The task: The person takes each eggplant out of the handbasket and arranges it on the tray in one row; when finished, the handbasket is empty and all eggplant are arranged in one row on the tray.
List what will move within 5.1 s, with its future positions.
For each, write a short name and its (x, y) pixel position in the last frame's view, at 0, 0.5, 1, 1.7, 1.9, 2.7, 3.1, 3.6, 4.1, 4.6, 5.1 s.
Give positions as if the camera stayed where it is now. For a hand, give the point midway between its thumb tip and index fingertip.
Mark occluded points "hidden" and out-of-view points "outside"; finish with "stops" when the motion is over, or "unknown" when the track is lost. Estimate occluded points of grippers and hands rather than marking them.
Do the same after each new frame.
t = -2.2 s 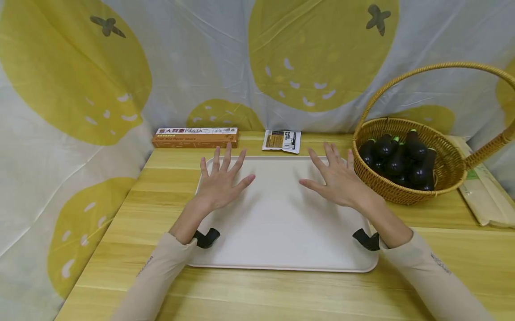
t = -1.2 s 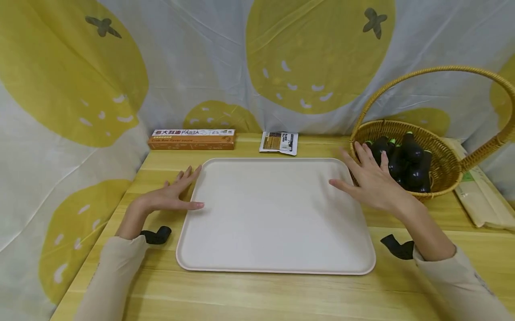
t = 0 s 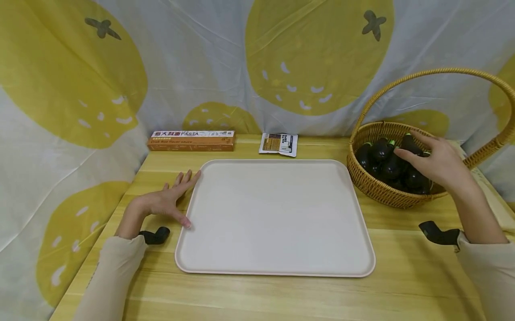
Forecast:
dark purple eggplant: (410, 146) (410, 146) (411, 148) (409, 148) (408, 148) (402, 154) (388, 163) (314, 175) (244, 181) (224, 180) (211, 188)
right hand: (401, 137) (403, 143) (401, 145) (404, 148) (405, 148) (408, 155) (398, 167) (317, 181) (245, 184) (221, 182) (207, 192)

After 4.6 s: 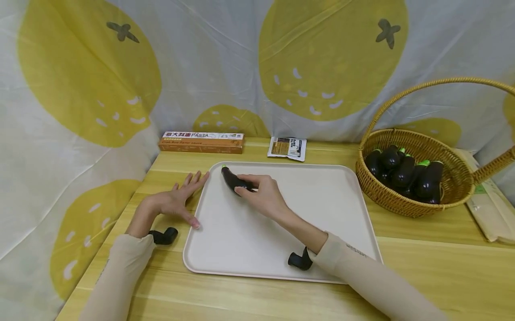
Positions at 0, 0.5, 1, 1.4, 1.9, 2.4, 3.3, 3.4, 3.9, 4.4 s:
dark purple eggplant: (234, 182) (221, 189) (215, 188) (212, 189) (212, 189) (211, 188) (212, 190) stops
right hand: (230, 183) (216, 193) (208, 193) (207, 190) (205, 191) (206, 190) (205, 189) (204, 190) (204, 190) (239, 181)

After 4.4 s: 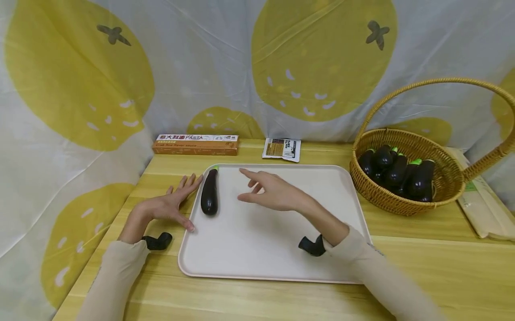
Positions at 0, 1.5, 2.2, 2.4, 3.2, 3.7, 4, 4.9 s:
dark purple eggplant: (420, 179) (420, 179) (420, 178) (419, 178) (417, 177) (416, 174) (415, 171) (312, 172)
right hand: (234, 183) (423, 160) (423, 163) (422, 165) (417, 167) (416, 164) (414, 161) (306, 167)

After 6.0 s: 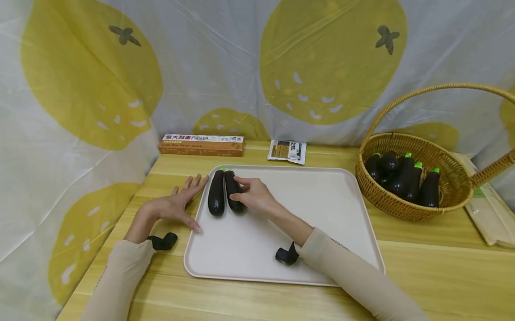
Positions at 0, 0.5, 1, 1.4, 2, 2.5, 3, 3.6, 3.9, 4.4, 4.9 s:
right hand: (226, 187) (224, 187) (223, 187) (223, 187) (224, 187) (262, 180) (353, 156) (414, 160) (408, 164) (405, 165) (400, 166)

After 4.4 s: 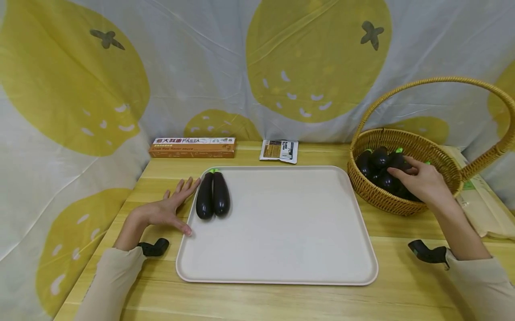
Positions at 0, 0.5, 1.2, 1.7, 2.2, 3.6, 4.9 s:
dark purple eggplant: (393, 171) (391, 170) (393, 169) (391, 166) (394, 164) (277, 190) (237, 192)
right hand: (395, 161) (391, 162) (387, 162) (384, 161) (392, 158) (270, 184) (226, 187)

